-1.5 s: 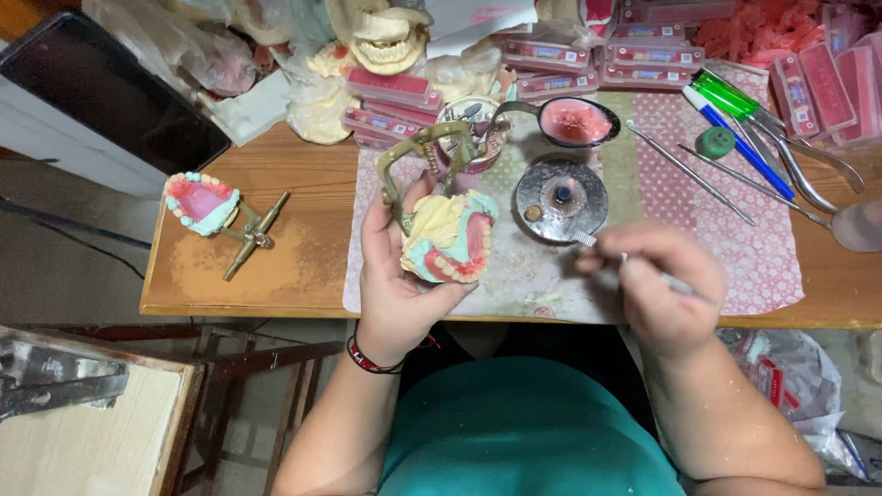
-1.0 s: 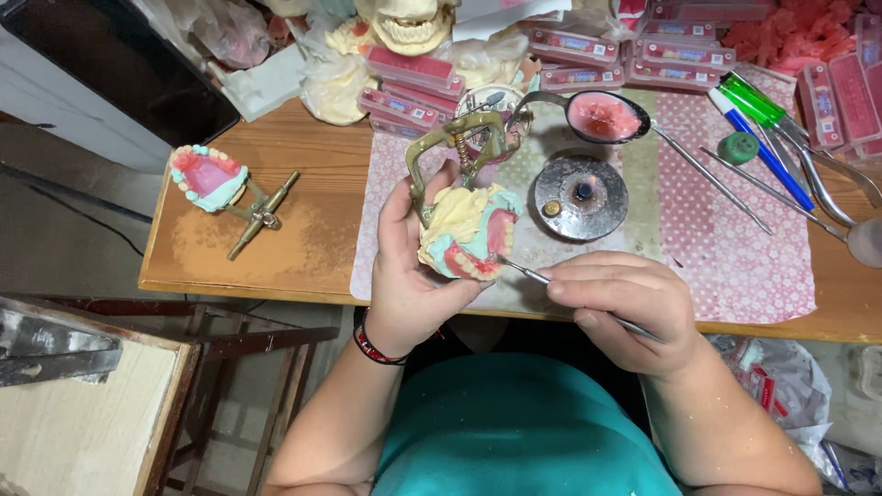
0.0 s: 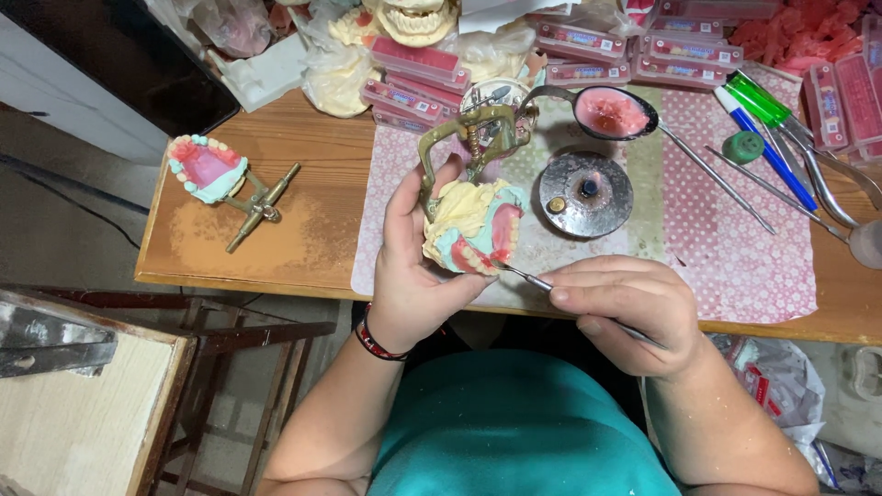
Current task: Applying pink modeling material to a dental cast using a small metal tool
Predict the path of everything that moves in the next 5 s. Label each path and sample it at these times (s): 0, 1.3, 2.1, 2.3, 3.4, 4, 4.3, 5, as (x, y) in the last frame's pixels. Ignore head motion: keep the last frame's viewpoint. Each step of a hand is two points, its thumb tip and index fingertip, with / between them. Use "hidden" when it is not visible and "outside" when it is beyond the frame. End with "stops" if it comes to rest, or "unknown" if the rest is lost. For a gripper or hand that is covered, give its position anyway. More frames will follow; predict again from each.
dental cast on brass articulator frame: (466, 208) (470, 209) (469, 210) (473, 210) (485, 220) (475, 212) (471, 209) (472, 204)
small metal wax spatula: (577, 300) (590, 301) (615, 280) (606, 291) (602, 253) (608, 266) (684, 220) (728, 168)
left hand: (493, 272)/(420, 175) (497, 275)/(428, 166) (495, 278)/(427, 165) (499, 278)/(435, 165) (506, 286)/(456, 172) (503, 281)/(435, 172) (502, 277)/(427, 170) (499, 272)/(426, 165)
right hand: (585, 319)/(558, 298) (595, 317)/(566, 296) (613, 296)/(590, 272) (606, 305)/(578, 284) (606, 260)/(585, 249) (623, 267)/(597, 258) (706, 221)/(679, 206) (720, 171)/(716, 147)

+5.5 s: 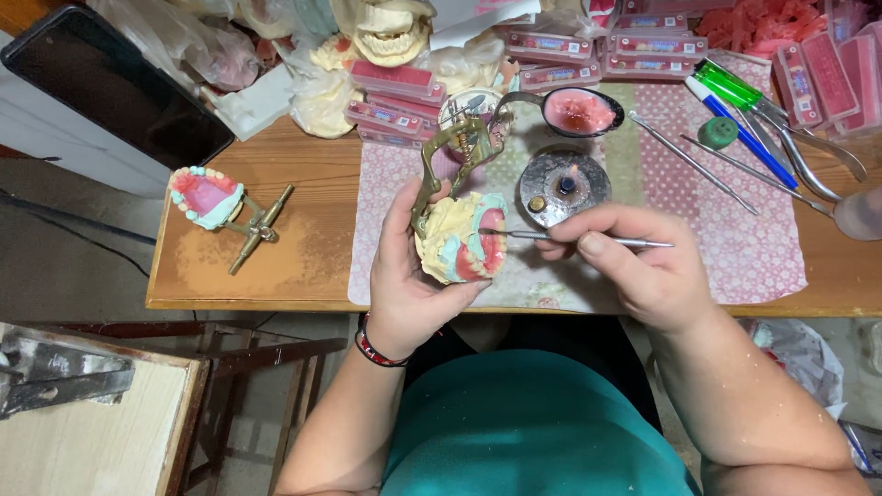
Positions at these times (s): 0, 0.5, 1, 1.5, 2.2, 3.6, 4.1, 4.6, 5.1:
dental cast on brass articulator frame: (453, 218) (450, 218) (448, 214) (442, 210) stops
small metal wax spatula: (577, 238) (586, 260) (702, 159) (692, 159) (644, 211) stops
left hand: (485, 281)/(415, 184) (487, 278)/(411, 184) (483, 276)/(403, 189) (474, 270)/(393, 192) (474, 264)/(392, 194) (471, 261)/(398, 189) (472, 266)/(401, 187) stops
right hand: (581, 240)/(556, 234) (600, 258)/(574, 256) (717, 148)/(691, 138) (690, 154)/(674, 145) (641, 204)/(624, 197) (649, 211)/(635, 205) stops

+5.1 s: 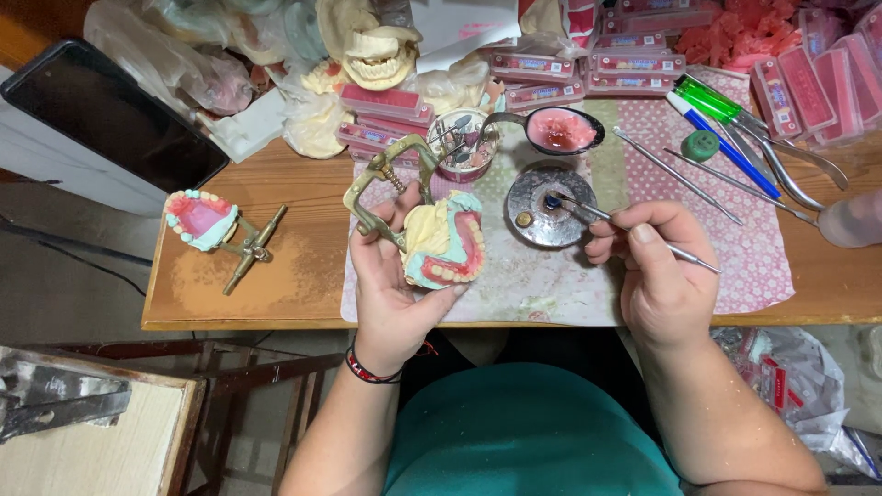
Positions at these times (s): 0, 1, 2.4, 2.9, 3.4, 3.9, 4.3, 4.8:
small metal wax spatula: (633, 231) (635, 231) (559, 318) (551, 323) (555, 310) (552, 321) (552, 314) (567, 307)
left hand: (462, 284)/(395, 212) (462, 285)/(394, 209) (462, 292)/(393, 227) (460, 289)/(394, 229) (463, 289)/(395, 224) (466, 290)/(400, 228) (467, 290)/(403, 224) (467, 290)/(393, 214)
right hand: (635, 228)/(625, 220) (647, 227)/(624, 218) (571, 328)/(534, 312) (560, 337)/(526, 320) (565, 325)/(531, 304) (560, 337)/(526, 315) (559, 332)/(528, 309) (574, 326)/(543, 301)

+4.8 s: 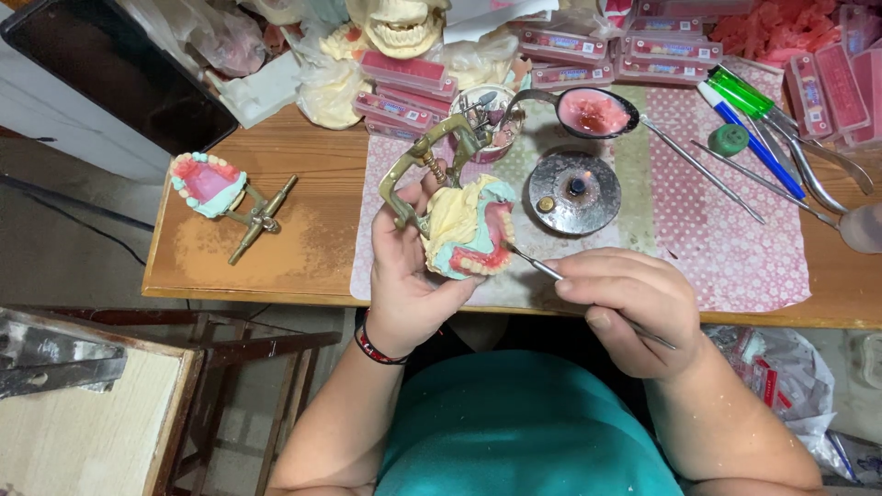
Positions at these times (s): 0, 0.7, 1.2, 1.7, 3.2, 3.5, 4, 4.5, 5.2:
small metal wax spatula: (591, 296) (596, 310) (603, 303) (620, 286) (634, 277) (631, 275) (604, 269) (598, 262) (593, 293)
right hand: (599, 315)/(565, 288) (603, 324)/(564, 300) (606, 313)/(568, 298) (619, 297)/(584, 288) (623, 282)/(584, 284) (631, 288)/(600, 274) (604, 287)/(579, 268) (604, 279)/(576, 263) (602, 311)/(575, 286)

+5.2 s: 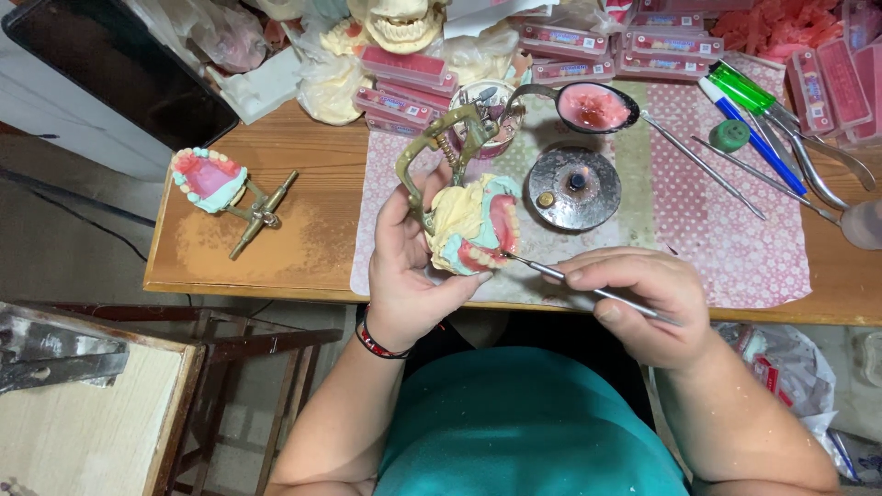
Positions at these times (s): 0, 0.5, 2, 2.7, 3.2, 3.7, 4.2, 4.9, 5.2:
dental cast on brass articulator frame: (462, 209) (449, 215) (443, 216) (444, 223) (439, 222) (444, 219) stops
small metal wax spatula: (591, 288) (706, 179) (663, 202) (666, 208) stops
left hand: (490, 276)/(411, 185) (488, 270)/(413, 214) (476, 273)/(402, 177) (484, 271)/(414, 183) (479, 268)/(408, 180) (482, 267)/(412, 175) stops
right hand: (600, 306)/(573, 282) (723, 186)/(699, 163) (665, 194)/(650, 190) (669, 198)/(653, 195) (677, 201)/(656, 197) stops

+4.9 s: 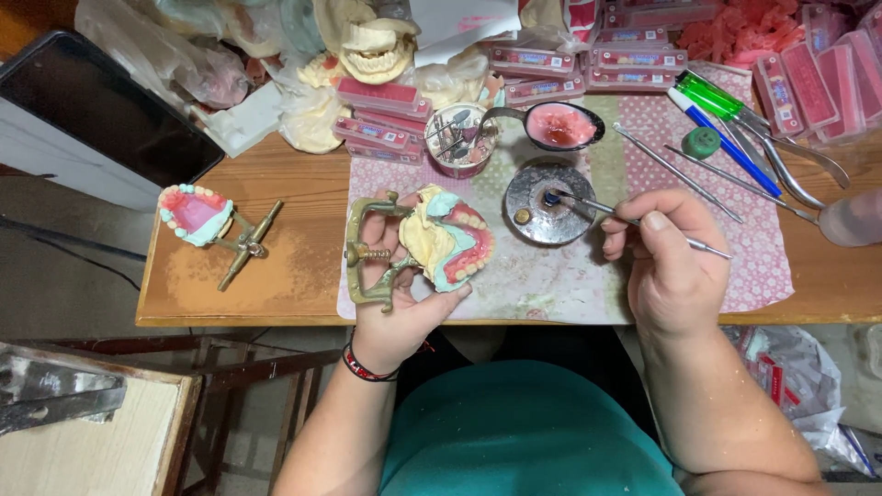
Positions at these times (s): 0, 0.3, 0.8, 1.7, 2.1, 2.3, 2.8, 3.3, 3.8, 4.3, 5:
small metal wax spatula: (639, 225) (640, 225) (640, 226) (639, 225) (639, 225) (639, 225) (637, 226) (639, 225) (639, 225) (575, 279) (572, 284)
right hand: (647, 218)/(630, 212) (647, 218)/(630, 212) (648, 218)/(631, 213) (648, 219)/(630, 214) (647, 217)/(629, 212) (646, 218)/(631, 212) (646, 219)/(629, 211) (647, 219)/(631, 211) (646, 219)/(630, 211) (583, 294)/(553, 276) (579, 299)/(550, 286)

